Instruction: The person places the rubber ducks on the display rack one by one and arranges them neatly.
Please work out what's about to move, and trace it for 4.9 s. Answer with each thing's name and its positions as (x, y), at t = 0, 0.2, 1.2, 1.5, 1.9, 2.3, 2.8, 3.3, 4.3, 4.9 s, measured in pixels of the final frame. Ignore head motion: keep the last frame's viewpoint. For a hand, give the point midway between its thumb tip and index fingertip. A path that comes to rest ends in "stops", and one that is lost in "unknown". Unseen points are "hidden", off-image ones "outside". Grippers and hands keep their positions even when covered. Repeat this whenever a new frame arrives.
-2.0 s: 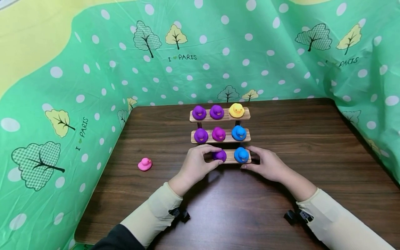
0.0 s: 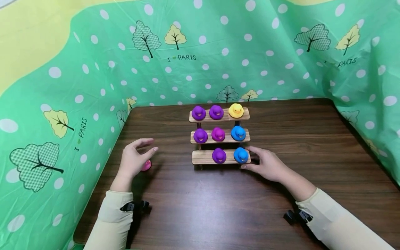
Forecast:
pink rubber duck: (146, 165) (146, 165) (148, 160) (148, 160) (149, 159) (150, 157) (150, 156) (153, 154) (172, 150) (186, 154)
left hand: (161, 145) (157, 150) (159, 161) (160, 158) (157, 159) (157, 157) (156, 157) (159, 154) (179, 152) (193, 155)

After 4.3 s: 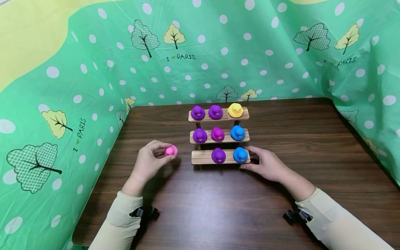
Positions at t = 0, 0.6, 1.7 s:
pink rubber duck: (171, 151) (185, 154) (199, 157)
left hand: (178, 152) (193, 155) (208, 158)

